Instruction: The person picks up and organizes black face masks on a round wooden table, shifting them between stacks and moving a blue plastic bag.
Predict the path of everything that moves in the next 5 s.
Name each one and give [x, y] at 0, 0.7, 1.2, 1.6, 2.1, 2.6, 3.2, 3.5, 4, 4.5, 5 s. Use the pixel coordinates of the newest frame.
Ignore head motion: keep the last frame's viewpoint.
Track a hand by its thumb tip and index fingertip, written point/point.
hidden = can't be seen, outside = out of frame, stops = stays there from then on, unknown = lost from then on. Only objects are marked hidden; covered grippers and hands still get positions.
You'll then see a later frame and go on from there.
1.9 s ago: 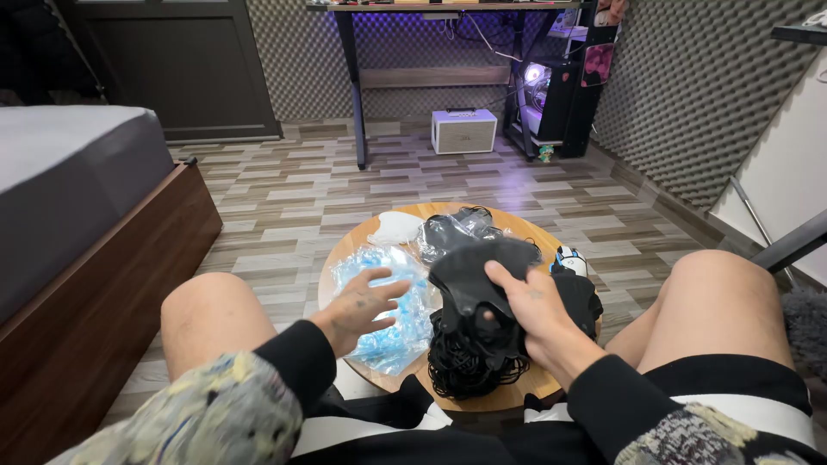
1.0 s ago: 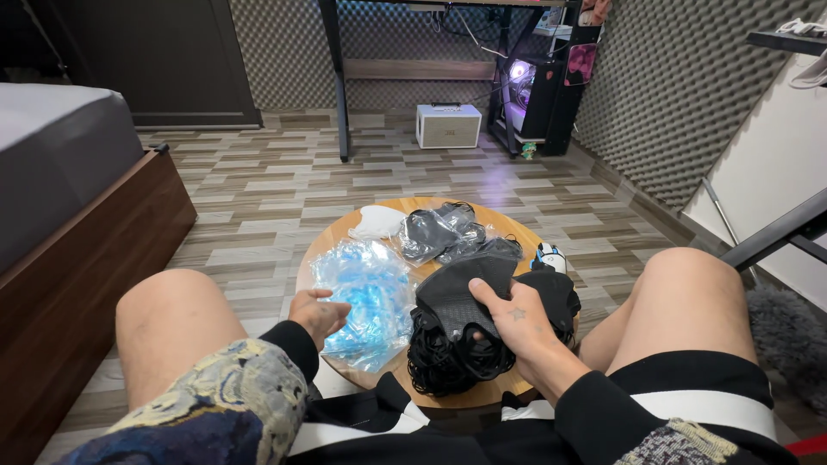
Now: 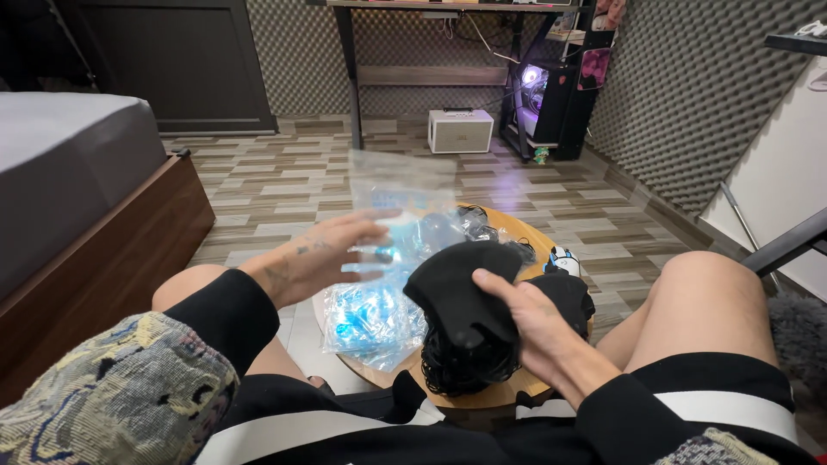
stack of black face masks: [460, 284] [487, 228] [487, 218] [468, 237] [441, 266] [435, 262] [447, 235] [451, 247] [420, 245] [437, 251] [438, 235]
clear plastic bag: [403, 213] [408, 234] [421, 242] [442, 269] [431, 278] [427, 264] [448, 225] [456, 240] [427, 237] [435, 242] [438, 230]
left hand: [388, 229]/[401, 214] [400, 241]/[396, 234] [416, 244]/[414, 239] [435, 252]/[436, 243] [431, 256]/[429, 245] [418, 207]/[383, 147] [432, 202]/[436, 223] [443, 227]/[439, 244] [414, 231]/[406, 242] [431, 238]/[421, 243] [415, 221]/[405, 224]
right hand: [466, 277]/[469, 292] [486, 212]/[490, 217] [485, 206]/[489, 204] [460, 230]/[457, 225] [466, 267]/[463, 271] [454, 260]/[448, 266] [480, 238]/[473, 243] [458, 232]/[457, 240] [488, 251]/[481, 268] [471, 253]/[468, 267] [504, 246]/[487, 260]

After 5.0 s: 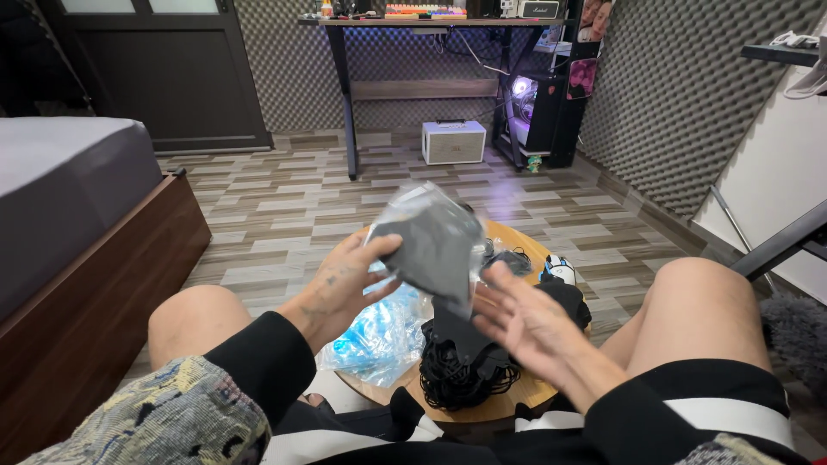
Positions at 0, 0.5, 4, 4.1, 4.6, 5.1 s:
left hand: [407, 235]/[397, 238] [438, 259]/[422, 258] [336, 300]/[343, 295] [337, 298]/[345, 298] [342, 304]/[349, 292] [350, 295]/[355, 284]
right hand: [495, 256]/[481, 270] [467, 248]/[456, 268] unknown

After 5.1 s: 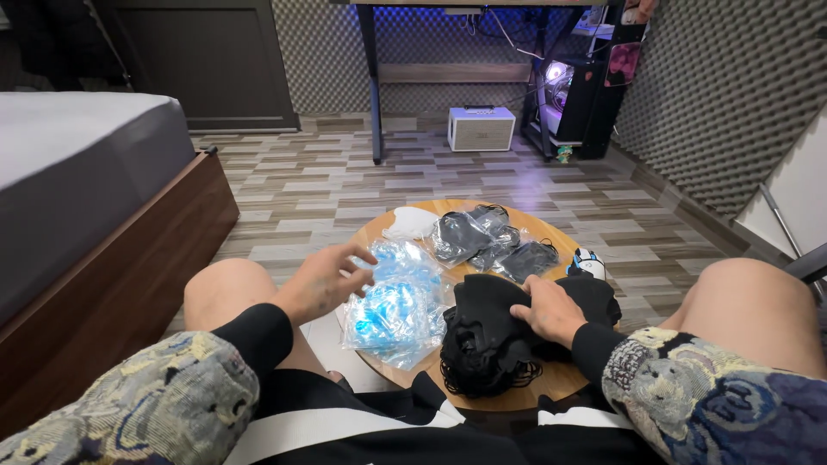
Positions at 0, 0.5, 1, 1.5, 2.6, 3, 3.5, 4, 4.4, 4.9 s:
black face mask: [491, 305] [494, 290] [451, 268] [445, 264] [429, 255] [440, 261] [457, 265] [470, 269] [467, 270] [465, 275]
black face mask: hidden hidden [492, 318] [492, 318] [538, 320] [470, 265] [468, 268] hidden hidden hidden
left hand: [372, 274]/[377, 264] [450, 258]/[422, 253] [447, 256]/[448, 268] [438, 251]/[443, 266] [419, 250]/[415, 255] [455, 255]/[455, 262] [450, 220]/[453, 248] [431, 222]/[433, 223] [432, 221]/[437, 226] [455, 235]/[459, 260]
right hand: [512, 308]/[526, 298] [523, 284]/[515, 276] [506, 257]/[498, 260] [498, 328]/[509, 302] [552, 291]/[545, 292] [488, 256]/[489, 249] [487, 252]/[495, 246] [497, 245]/[485, 255] [479, 245]/[468, 257] [480, 240]/[469, 249]

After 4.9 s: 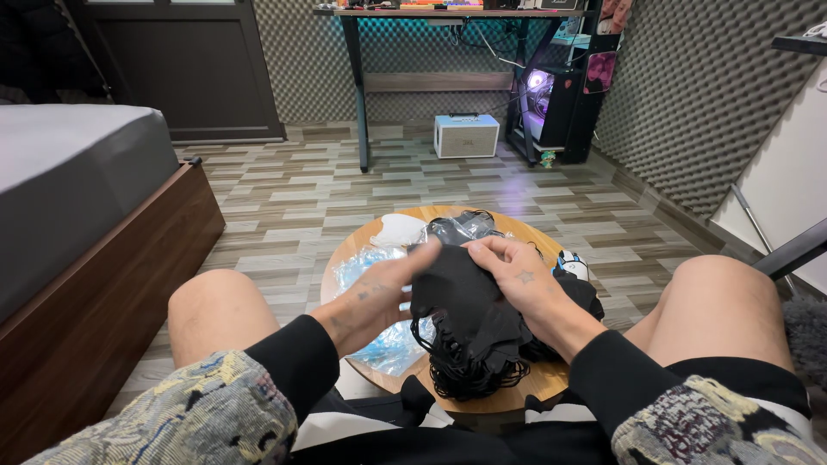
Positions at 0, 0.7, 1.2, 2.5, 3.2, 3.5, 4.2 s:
black face mask: [452, 280] [420, 261] [425, 263] [408, 263] [438, 272] [453, 274] [451, 276]
black face mask: hidden [474, 320] [484, 314] [452, 276] [447, 275] hidden hidden
left hand: [442, 241]/[447, 266] [413, 240]/[415, 260] [416, 246]/[416, 265] [427, 251]/[426, 285] [410, 242]/[423, 272] [428, 225]/[424, 237] [430, 205]/[434, 226]
right hand: [467, 245]/[457, 254] [493, 333]/[507, 305] [505, 324]/[522, 310] [477, 264]/[477, 256] [466, 254]/[461, 269] [478, 248]/[468, 242] [471, 253]/[459, 247]

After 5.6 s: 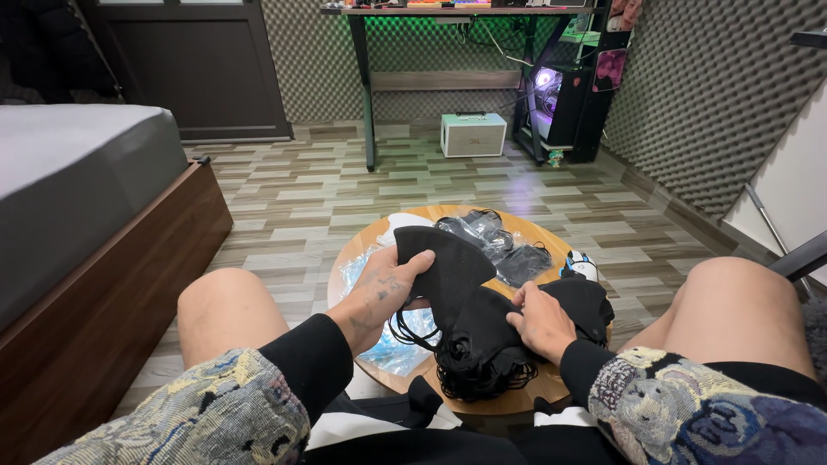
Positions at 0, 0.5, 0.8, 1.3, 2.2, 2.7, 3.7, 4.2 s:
black face mask: [445, 262] [439, 261] [434, 266] [426, 266] [443, 261] [449, 259] [458, 260] [449, 263]
black face mask: [491, 319] [487, 310] [509, 312] [490, 301] [455, 258] hidden hidden hidden
left hand: [436, 247]/[440, 259] [434, 248]/[437, 260] [429, 246]/[430, 259] [423, 249]/[425, 261] [446, 214]/[457, 249] [428, 218]/[438, 231] [416, 210]/[422, 214] [439, 249]/[436, 262]
right hand: [510, 317]/[518, 305] [507, 297]/[512, 296] [533, 292]/[538, 290] [498, 272]/[501, 276] [474, 237]/[482, 238] [471, 231]/[466, 240] [478, 236]/[466, 241] [492, 241]/[485, 254]

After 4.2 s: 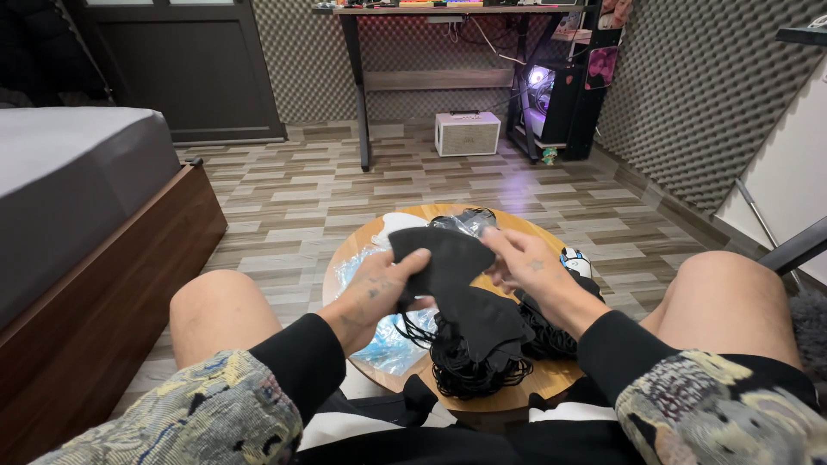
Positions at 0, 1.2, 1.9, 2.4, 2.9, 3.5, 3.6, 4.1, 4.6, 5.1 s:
black face mask: [443, 261] [422, 259] [416, 257] [409, 255] [420, 259] [442, 264] [444, 262] [444, 259] [447, 262] [424, 256]
black face mask: [491, 323] [483, 307] [490, 258] [507, 257] [456, 263] [453, 266] hidden hidden hidden hidden
left hand: [432, 247]/[430, 261] [410, 246]/[411, 260] [408, 241]/[408, 251] [399, 233]/[400, 244] [441, 251]/[440, 274] [436, 237]/[445, 266] [435, 236]/[444, 263] [410, 218]/[411, 215] [415, 212]/[423, 227] [423, 249]/[421, 264]
right hand: [485, 238]/[479, 251] [502, 302]/[508, 291] [511, 242]/[510, 236] [525, 230]/[521, 226] [470, 243]/[480, 234] [461, 243]/[457, 248] [461, 240]/[455, 253] [460, 241]/[447, 254] [462, 239]/[446, 237] [484, 264]/[484, 278]

